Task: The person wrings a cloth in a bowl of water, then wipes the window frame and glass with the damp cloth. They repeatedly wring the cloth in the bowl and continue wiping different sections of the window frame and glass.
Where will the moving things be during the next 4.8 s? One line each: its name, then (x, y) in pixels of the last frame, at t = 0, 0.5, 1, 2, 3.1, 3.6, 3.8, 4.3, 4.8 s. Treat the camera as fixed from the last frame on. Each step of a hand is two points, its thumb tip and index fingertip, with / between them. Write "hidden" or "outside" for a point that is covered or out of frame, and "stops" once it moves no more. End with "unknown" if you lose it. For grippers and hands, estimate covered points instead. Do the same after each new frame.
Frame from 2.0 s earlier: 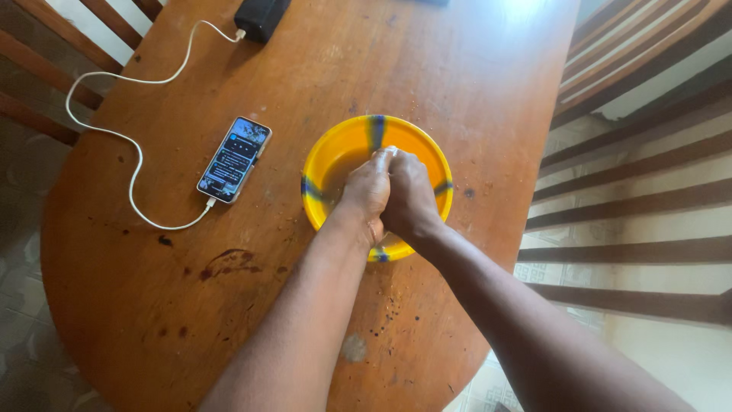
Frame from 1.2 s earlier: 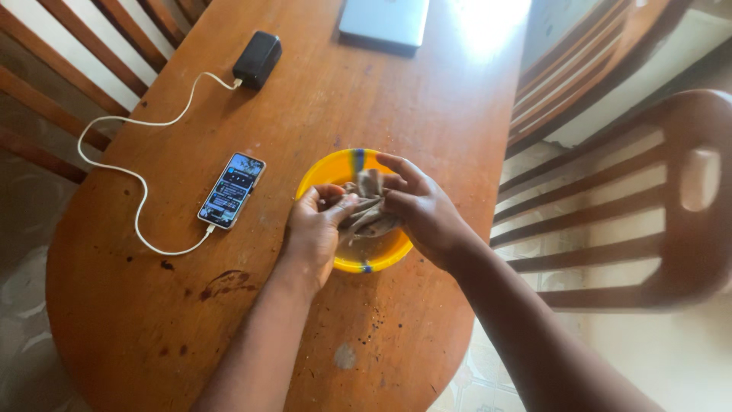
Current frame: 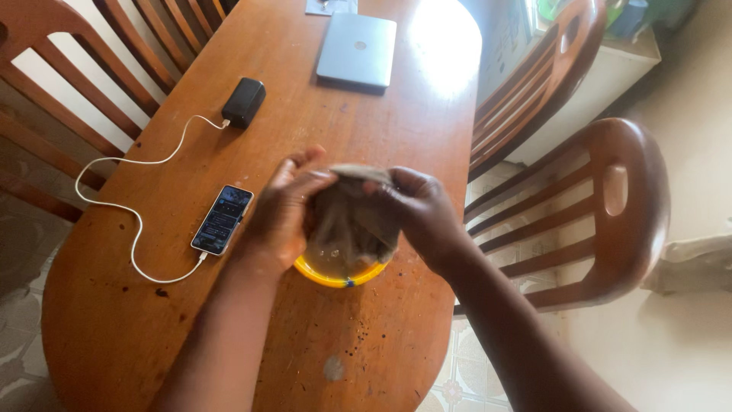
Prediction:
grey-brown cloth: (353, 215) (372, 212) (356, 217) (354, 205) (365, 219) (383, 231) (381, 231) (369, 202) (383, 191)
left hand: (326, 175)/(320, 155) (340, 196)/(354, 206) (318, 207)/(331, 203) (314, 152)/(326, 160) (321, 162)/(313, 176) (338, 201)/(360, 208) (345, 205)/(370, 208) (346, 170)/(342, 178) (354, 130)/(341, 158)
right hand: (369, 190)/(364, 190) (384, 176)/(362, 181) (367, 190)/(365, 187) (380, 176)/(371, 205) (388, 191)/(398, 183) (404, 189)/(410, 172) (400, 191)/(406, 175) (417, 195)/(417, 178) (449, 167)/(433, 142)

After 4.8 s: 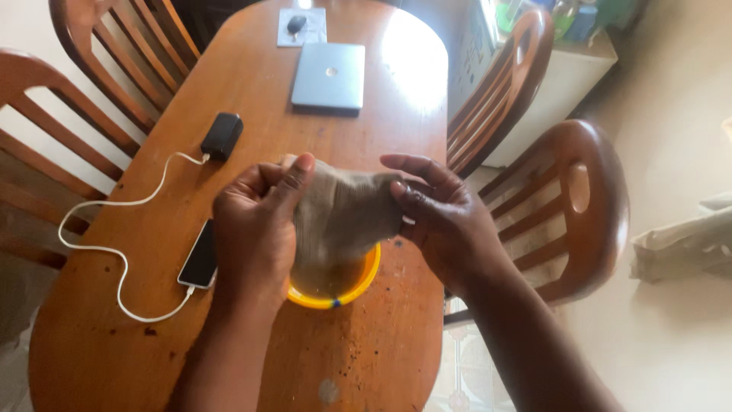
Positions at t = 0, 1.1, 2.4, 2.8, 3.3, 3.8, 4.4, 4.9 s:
grey-brown cloth: (341, 213) (471, 98) hidden hidden hidden hidden hidden hidden
left hand: (307, 160)/(299, 186) (430, 43)/(393, 60) unknown
right hand: (398, 185)/(385, 163) (530, 78)/(510, 63) unknown

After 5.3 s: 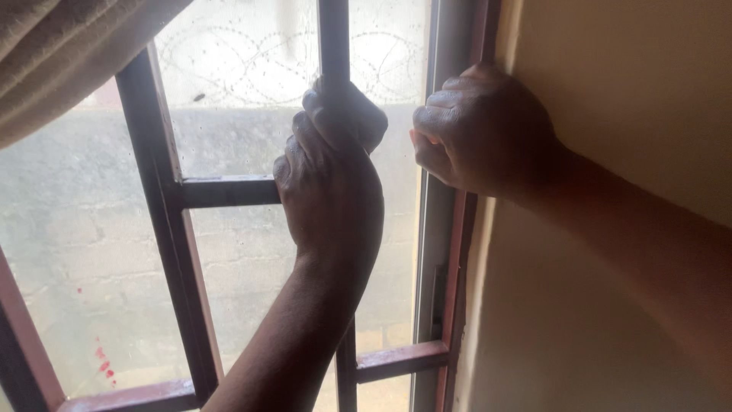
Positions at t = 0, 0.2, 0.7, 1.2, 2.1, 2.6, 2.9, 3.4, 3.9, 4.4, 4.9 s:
grey-brown cloth: (349, 117) (348, 101) (354, 128) (326, 32) (362, 166) (361, 162) (369, 253) (339, 172) (354, 114) (401, 198) (385, 18)
left hand: (346, 126)/(313, 98) (350, 100)/(324, 79) (364, 135)/(328, 97) (384, 83)/(333, 58) (363, 181)/(334, 132) (355, 171)/(327, 122) (356, 281)/(360, 228) (349, 190)/(320, 134) (356, 98)/(319, 59) (448, 223)/(422, 175) (430, 48)/(418, 8)
right hand: (423, 137)/(454, 147) (421, 137)/(443, 149) (429, 135)/(454, 145) (430, 134)/(449, 141) (430, 131)/(450, 136) (433, 130)/(455, 139) (431, 131)/(455, 140) (419, 174)/(388, 135) (432, 165)/(414, 135) (455, 104)/(448, 113) (471, 98)/(460, 90)

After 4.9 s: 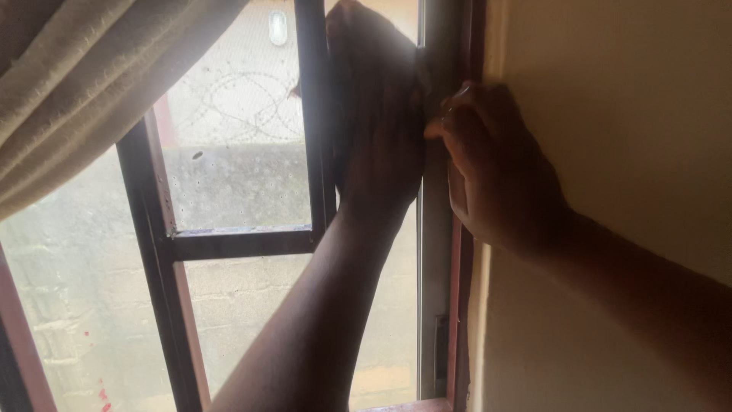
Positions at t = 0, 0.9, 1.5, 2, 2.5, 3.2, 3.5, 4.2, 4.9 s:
grey-brown cloth: (368, 69) (389, 190) (379, 66) (383, 206) (394, 242) (393, 197) (387, 121) (387, 79) (384, 121)
left hand: (415, 95)/(401, 58) (441, 213)/(415, 166) (444, 103)/(417, 42) (434, 223)/(398, 177) (446, 271)/(417, 218) (445, 227)/(418, 172) (444, 164)/(418, 101) (434, 135)/(426, 66) (427, 162)/(435, 96)
right hand: (453, 145)/(439, 139) (453, 138)/(435, 82) (456, 143)/(444, 88) (459, 148)/(446, 96) (467, 137)/(444, 98) (464, 143)/(447, 94) (458, 137)/(445, 90) (464, 131)/(447, 88) (471, 127)/(453, 79)

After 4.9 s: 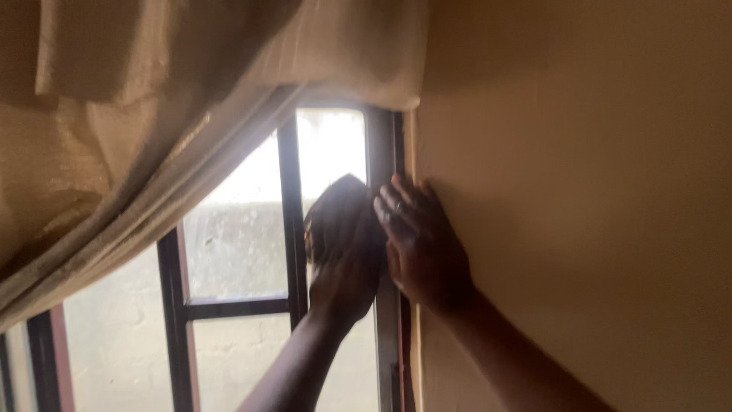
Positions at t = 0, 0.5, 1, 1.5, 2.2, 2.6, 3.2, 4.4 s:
grey-brown cloth: (341, 217) (351, 248) (355, 313) (344, 215) (341, 202) (350, 266) (361, 290) (336, 197)
left hand: (374, 244)/(374, 201) (384, 268)/(382, 225) (389, 331)/(375, 291) (385, 240)/(371, 199) (383, 232)/(368, 196) (388, 288)/(377, 246) (390, 314)/(383, 278) (380, 223)/(349, 183)

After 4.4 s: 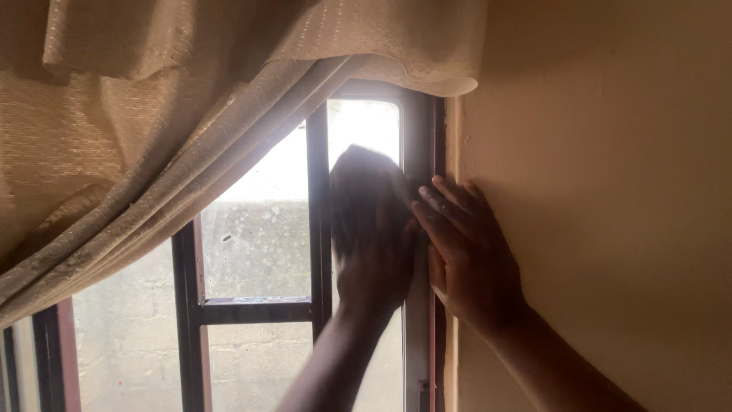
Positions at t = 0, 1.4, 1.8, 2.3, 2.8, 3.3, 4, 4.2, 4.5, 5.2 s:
grey-brown cloth: (367, 195) (375, 257) (358, 235) (382, 283) (385, 299) (370, 220) (379, 272) (369, 253) (360, 256) (342, 284)
left hand: (415, 226)/(382, 180) (425, 280)/(391, 234) (410, 246)/(382, 224) (421, 307)/(403, 259) (426, 327)/(406, 280) (417, 240)/(388, 197) (343, 309)/(324, 244) (347, 302)/(318, 221) (312, 265)/(297, 210) (314, 308)/(299, 224)
right hand: (434, 228)/(417, 201) (435, 225)/(418, 203) (433, 226)/(416, 204) (435, 226)/(416, 204) (433, 226)/(415, 204) (430, 230)/(413, 203) (390, 268)/(403, 239) (373, 287)/(391, 253) (325, 294)/(331, 265) (314, 292)/(315, 272)

